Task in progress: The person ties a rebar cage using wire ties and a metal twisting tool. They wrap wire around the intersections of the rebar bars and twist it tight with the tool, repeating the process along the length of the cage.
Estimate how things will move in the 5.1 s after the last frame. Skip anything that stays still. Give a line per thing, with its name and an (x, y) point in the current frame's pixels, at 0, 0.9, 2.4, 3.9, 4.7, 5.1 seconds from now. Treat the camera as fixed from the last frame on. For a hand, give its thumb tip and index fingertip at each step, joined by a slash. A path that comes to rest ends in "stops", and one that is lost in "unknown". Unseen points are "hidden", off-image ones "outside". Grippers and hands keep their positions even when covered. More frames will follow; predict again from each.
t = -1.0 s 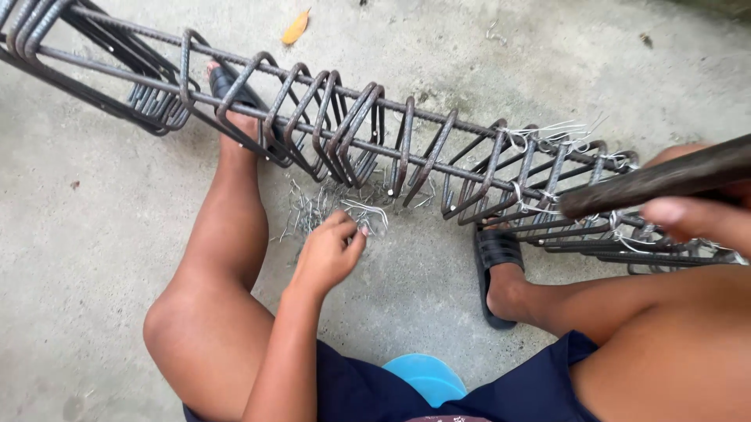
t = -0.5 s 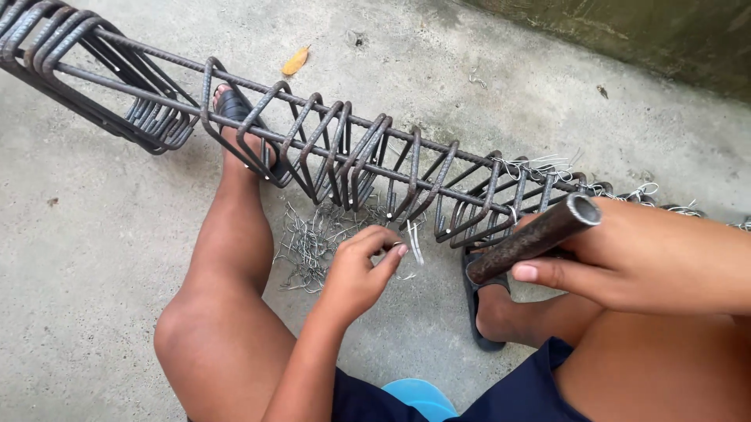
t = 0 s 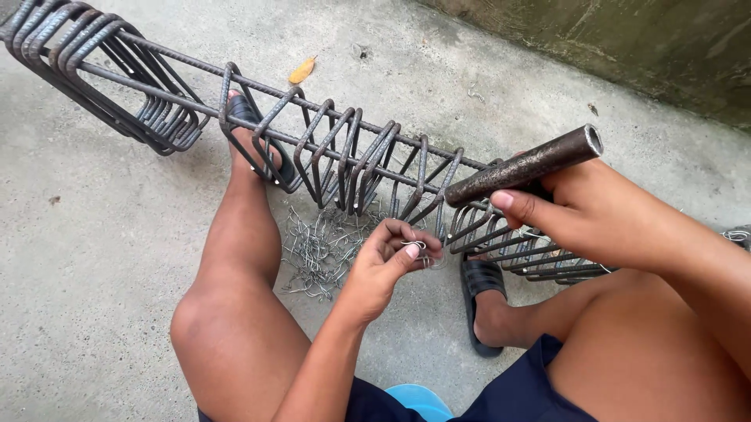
metal twisting tool with pipe handle: (523, 168) (470, 250) (488, 210) (501, 191) (511, 184) (544, 139)
bent silver wire tie: (419, 250) (442, 327) (424, 255) (426, 242) (435, 240) (417, 227)
left hand: (415, 249)/(414, 239) (422, 271)/(461, 241) (403, 231)/(445, 221) (409, 253)/(443, 247) (423, 256)/(449, 260) (388, 227)/(413, 244)
right hand: (508, 206)/(506, 216) (477, 278)/(496, 286) (471, 250)/(511, 247) (479, 230)/(479, 227) (492, 225)/(490, 224) (522, 174)/(524, 189)

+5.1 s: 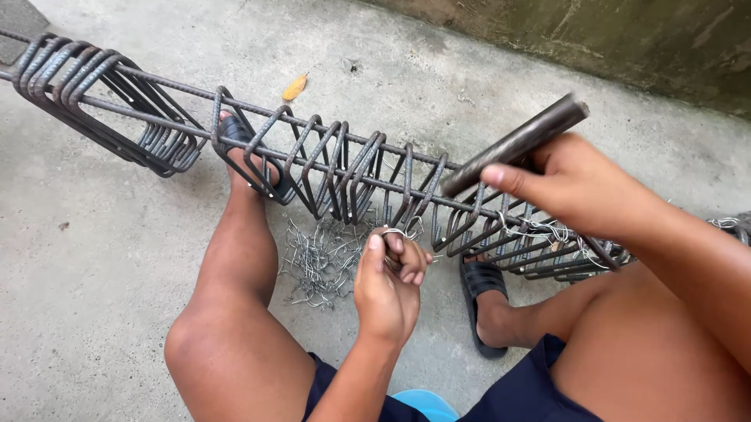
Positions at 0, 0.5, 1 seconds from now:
metal twisting tool with pipe handle: (514, 147) (498, 216) (503, 263)
bent silver wire tie: (400, 236) (439, 260) (456, 254)
left hand: (374, 237)/(397, 252) (429, 241)/(448, 252) (432, 252)/(459, 259)
right hand: (495, 180)/(500, 194) (470, 246)/(456, 230) (495, 250)/(494, 244)

